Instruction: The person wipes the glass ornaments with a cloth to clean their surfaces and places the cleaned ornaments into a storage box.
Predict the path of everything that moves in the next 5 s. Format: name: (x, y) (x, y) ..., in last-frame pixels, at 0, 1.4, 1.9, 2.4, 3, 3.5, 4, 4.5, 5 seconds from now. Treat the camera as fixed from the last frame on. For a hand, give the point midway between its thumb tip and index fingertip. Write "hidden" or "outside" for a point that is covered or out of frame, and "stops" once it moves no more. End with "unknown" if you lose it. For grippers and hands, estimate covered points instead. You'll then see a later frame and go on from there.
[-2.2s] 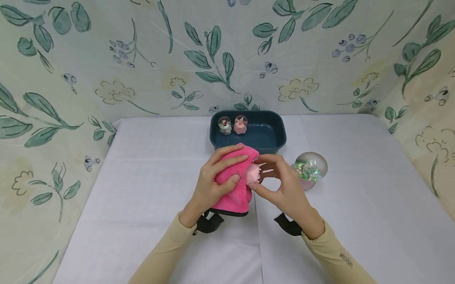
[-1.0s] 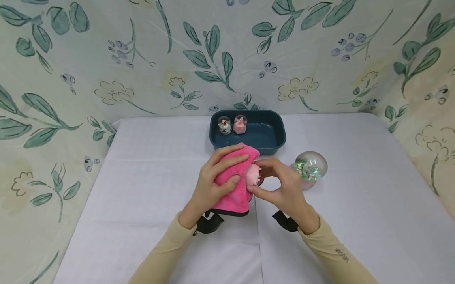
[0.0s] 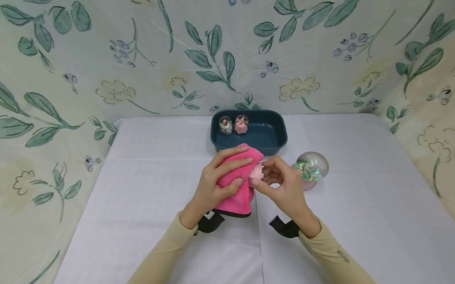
pink cleaning cloth: (235, 181) (233, 180) (238, 182) (233, 181) (239, 182) (232, 177) (227, 173) (228, 176) (232, 178)
small snow globe with pink faceted base: (254, 174) (251, 176) (256, 179) (250, 178) (257, 179) (256, 174) (266, 166) (270, 166) (266, 171)
left hand: (251, 171) (249, 167) (254, 173) (247, 166) (254, 175) (246, 167) (236, 161) (238, 162) (247, 163)
right hand: (258, 175) (257, 178) (261, 173) (257, 180) (263, 178) (264, 174) (271, 167) (271, 165) (269, 169)

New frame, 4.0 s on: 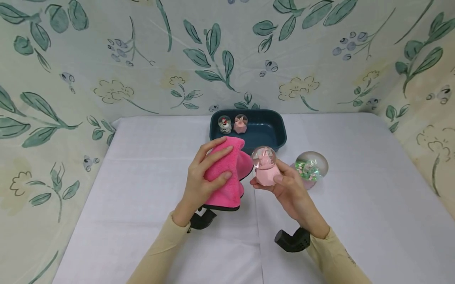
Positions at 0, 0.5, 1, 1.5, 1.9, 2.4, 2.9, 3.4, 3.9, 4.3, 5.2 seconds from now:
pink cleaning cloth: (226, 174) (227, 176) (231, 178) (234, 178) (240, 182) (238, 181) (240, 183) (236, 181) (240, 180) (238, 180) (235, 181)
small snow globe with pink faceted base: (265, 166) (269, 166) (265, 171) (261, 176) (261, 177) (258, 175) (260, 177) (257, 174) stops
left hand: (235, 161) (237, 162) (246, 163) (252, 162) (258, 168) (254, 168) (258, 172) (253, 165) (258, 171) (253, 167) (252, 165)
right hand: (270, 167) (271, 165) (268, 169) (259, 178) (264, 176) stops

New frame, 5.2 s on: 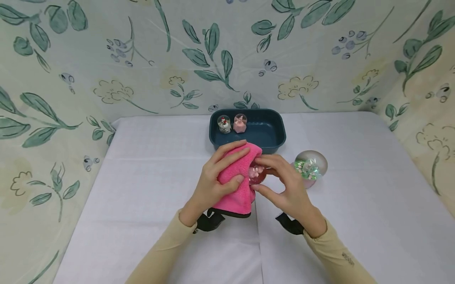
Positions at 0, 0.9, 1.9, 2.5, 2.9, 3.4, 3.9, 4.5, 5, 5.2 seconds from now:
pink cleaning cloth: (234, 180) (236, 180) (239, 181) (232, 180) (237, 180) (229, 178) (224, 177) stops
small snow globe with pink faceted base: (255, 173) (256, 173) (258, 175) (253, 174) (259, 169) (259, 164) (261, 134) (256, 118) (255, 123) (255, 123)
left hand: (251, 164) (253, 165) (255, 168) (248, 163) (252, 169) (243, 165) (236, 164) stops
right hand: (260, 174) (263, 173) (263, 177) (258, 174) (262, 168) (265, 157) (266, 124) (259, 110) (259, 116) (259, 117)

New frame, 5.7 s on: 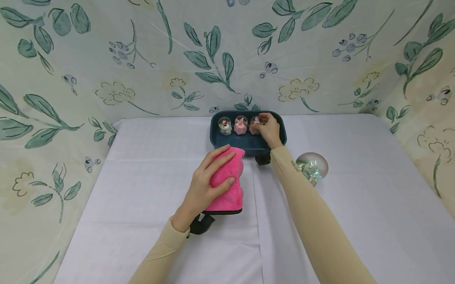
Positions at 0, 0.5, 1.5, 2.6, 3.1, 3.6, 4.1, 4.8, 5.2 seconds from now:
pink cleaning cloth: (225, 180) (225, 181) hidden (225, 181) (222, 180) (220, 179) (216, 174) (234, 172) (234, 171)
large snow globe with round pink base: (311, 170) (311, 170) (311, 170) (308, 171) (308, 169) (313, 153) (275, 165) (258, 172) (261, 171)
right hand: (260, 120) (267, 106) (342, 128) (312, 177) (312, 177) (314, 162) (291, 168) (268, 172) (271, 171)

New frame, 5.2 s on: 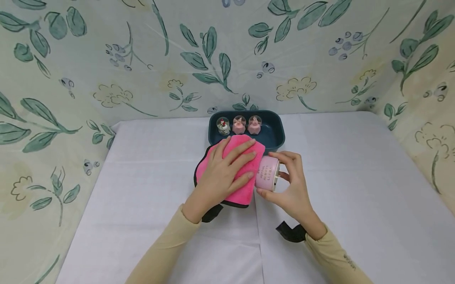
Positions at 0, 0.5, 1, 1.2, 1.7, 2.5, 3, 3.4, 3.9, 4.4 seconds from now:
large snow globe with round pink base: (259, 170) (257, 168) (257, 171) (251, 170) (256, 170) (257, 172) (249, 171) (257, 171) (250, 167) (247, 169)
left hand: (258, 164) (258, 166) (256, 170) (251, 167) (255, 167) (256, 168) (248, 163) (256, 168) (249, 162) (247, 162)

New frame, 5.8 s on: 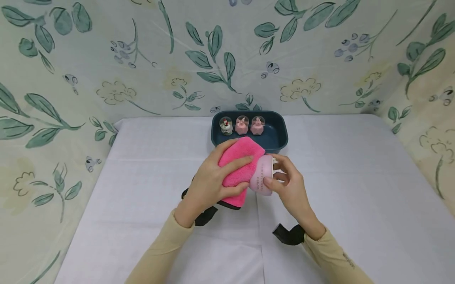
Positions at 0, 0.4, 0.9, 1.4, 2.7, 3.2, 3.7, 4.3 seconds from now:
pink cleaning cloth: (237, 171) (234, 172) (237, 170) (233, 169) (238, 162) (233, 162) (225, 161) (221, 164)
large snow globe with round pink base: (254, 173) (251, 173) (257, 173) (251, 171) (256, 175) (254, 182) (259, 177) (266, 172)
left hand: (254, 172) (252, 170) (256, 171) (249, 167) (252, 164) (244, 166) (236, 158) (233, 157)
right hand: (269, 167) (263, 175) (266, 168) (265, 176) (265, 172) (260, 179) unknown

